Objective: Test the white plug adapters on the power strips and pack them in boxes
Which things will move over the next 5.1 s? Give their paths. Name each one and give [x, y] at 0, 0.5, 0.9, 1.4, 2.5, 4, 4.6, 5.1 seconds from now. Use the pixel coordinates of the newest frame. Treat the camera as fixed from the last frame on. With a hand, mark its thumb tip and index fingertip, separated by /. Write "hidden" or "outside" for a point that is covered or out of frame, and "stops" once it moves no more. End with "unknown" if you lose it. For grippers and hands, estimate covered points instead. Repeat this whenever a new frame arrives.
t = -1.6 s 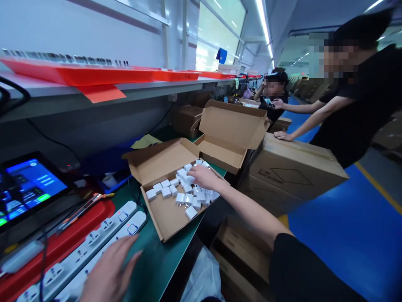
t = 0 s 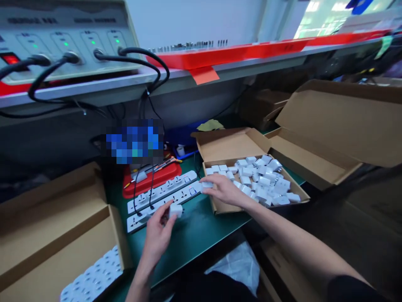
white plug adapter: [139, 218] [139, 218] [139, 218] [139, 218] [139, 218] [135, 217] [116, 239] hidden
white plug adapter: [152, 212] [152, 212] [152, 212] [152, 212] hidden [146, 205] [125, 240] hidden
white plug adapter: [176, 211] [169, 199] [173, 198] hidden [173, 200] stops
white plug adapter: [205, 185] [180, 193] [180, 194] hidden [183, 195] stops
thin black test cable: [135, 190] [135, 190] [135, 190] [134, 194] [160, 179] [164, 180] stops
thin black test cable: [153, 185] [153, 185] [153, 185] [153, 185] [182, 179] stops
left hand: [177, 213]/[173, 201] [170, 202]/[171, 196] [173, 202]/[177, 195] [137, 218]/[135, 216] [170, 196]/[173, 199] [137, 218]/[139, 211] [120, 241]/[116, 231] unknown
right hand: [203, 191]/[199, 183] [186, 196]/[179, 192] [186, 197]/[178, 194] [163, 209]/[159, 203] [182, 191]/[184, 192] [149, 210]/[146, 204] [162, 224]/[158, 216] [214, 195]/[211, 193]

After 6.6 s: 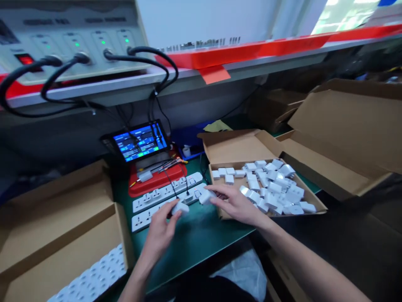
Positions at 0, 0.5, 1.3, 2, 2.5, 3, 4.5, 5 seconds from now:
white plug adapter: [178, 200] [178, 200] [178, 200] [178, 200] hidden hidden [138, 239] hidden
white plug adapter: [188, 198] [188, 198] [188, 198] [188, 198] [188, 198] [188, 198] [151, 237] hidden
white plug adapter: [180, 209] [141, 220] [146, 217] [144, 220] stops
white plug adapter: [207, 196] [158, 211] stops
thin black test cable: [171, 183] [171, 183] [171, 183] [160, 182] [137, 191] [139, 191] stops
thin black test cable: [187, 181] [187, 181] [187, 181] [185, 182] [158, 186] stops
left hand: [179, 211]/[180, 201] [143, 220]/[147, 212] [144, 219]/[150, 213] [169, 200]/[171, 202] [142, 215]/[142, 220] [142, 215]/[142, 219] [147, 241]/[141, 224] unknown
right hand: [212, 200]/[205, 190] [166, 212]/[162, 210] [164, 212]/[162, 209] [184, 195]/[185, 195] [157, 210]/[158, 210] [157, 210]/[159, 210] [169, 228]/[163, 216] [197, 219]/[193, 213]

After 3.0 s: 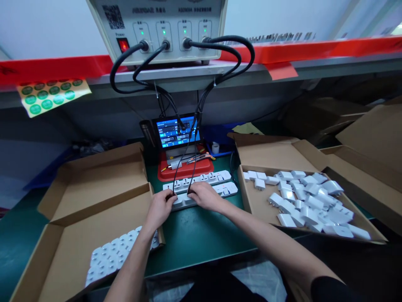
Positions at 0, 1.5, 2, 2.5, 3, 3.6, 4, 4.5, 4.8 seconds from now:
white plug adapter: [218, 190] [192, 215] hidden hidden hidden hidden hidden hidden hidden
white plug adapter: hidden hidden hidden hidden hidden [214, 201] [205, 190] [209, 191] [209, 191]
white plug adapter: hidden hidden hidden [343, 205] [373, 201] [236, 188] [216, 188] [217, 188] [219, 189]
left hand: [176, 195]/[175, 200] [189, 218]/[181, 202] unknown
right hand: [189, 195]/[191, 195] [212, 212]/[204, 199] [236, 211]/[230, 204] [337, 224]/[345, 221] [389, 201]/[371, 198] [240, 190]/[234, 183] [223, 190]/[218, 187] [218, 192]/[213, 185] [191, 198]/[191, 193]

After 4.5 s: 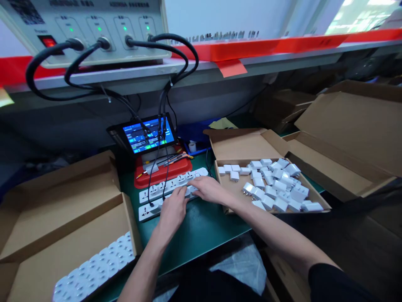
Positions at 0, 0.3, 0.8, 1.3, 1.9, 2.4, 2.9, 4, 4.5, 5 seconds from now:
white plug adapter: [163, 204] [163, 204] [163, 204] hidden hidden [162, 202] [156, 209] hidden hidden hidden
white plug adapter: hidden hidden hidden hidden hidden hidden hidden hidden [279, 163] [256, 171]
thin black test cable: [150, 182] [150, 182] [155, 178] [176, 173] stops
thin black test cable: [166, 177] [166, 179] [195, 173] stops
left hand: [186, 198]/[188, 189] [154, 204]/[148, 201] [163, 199]/[165, 204] [183, 189]/[185, 193] [185, 190]/[186, 193] [152, 213]/[156, 203] [147, 203]/[149, 195] unknown
right hand: [194, 192]/[188, 186] [166, 204]/[166, 198] [195, 183]/[196, 185] [196, 186]/[198, 188] [196, 187]/[199, 188] [173, 203]/[168, 201] [160, 209]/[154, 204] [249, 184]/[245, 180] [278, 167]/[280, 164] [259, 174]/[253, 161]

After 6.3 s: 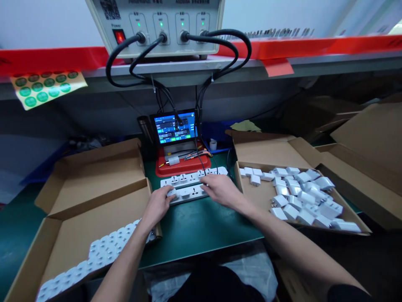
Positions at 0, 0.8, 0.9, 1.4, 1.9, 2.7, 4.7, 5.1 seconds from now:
thin black test cable: [202, 162] [201, 166] [192, 165] [170, 170] [171, 170] [176, 168] stops
thin black test cable: [217, 170] [217, 170] [213, 170] [189, 168] stops
left hand: [173, 195]/[176, 190] [206, 184]/[206, 187] [197, 183]/[198, 186] [173, 190]/[173, 195] [173, 190]/[174, 194] [176, 187]/[173, 188] unknown
right hand: [202, 187]/[201, 185] [215, 180]/[215, 181] [210, 183]/[210, 184] [186, 189]/[186, 191] [185, 191]/[187, 191] [216, 188]/[214, 186] [289, 198]/[279, 192] [279, 192]/[279, 186]

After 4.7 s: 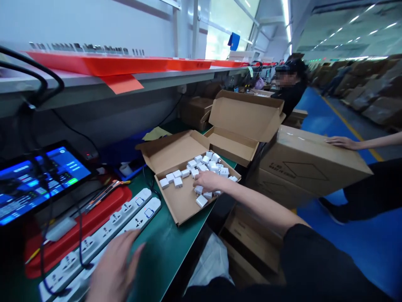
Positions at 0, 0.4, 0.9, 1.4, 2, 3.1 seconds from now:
white plug adapter: [177, 174] [178, 174] [152, 203] [113, 255] [121, 240] [118, 247]
white plug adapter: [199, 189] [195, 184] [172, 184] [138, 219] [134, 227] [136, 227]
thin black test cable: [43, 256] [43, 256] [43, 256] [43, 256] [43, 256] [78, 238]
thin black test cable: [80, 232] [80, 232] [80, 232] [80, 232] [80, 232] [132, 209]
right hand: [203, 188]/[197, 188] [196, 189]/[194, 183] [171, 187]/[165, 181] [142, 223]/[136, 222] [142, 227]/[138, 228] [136, 222]/[139, 222]

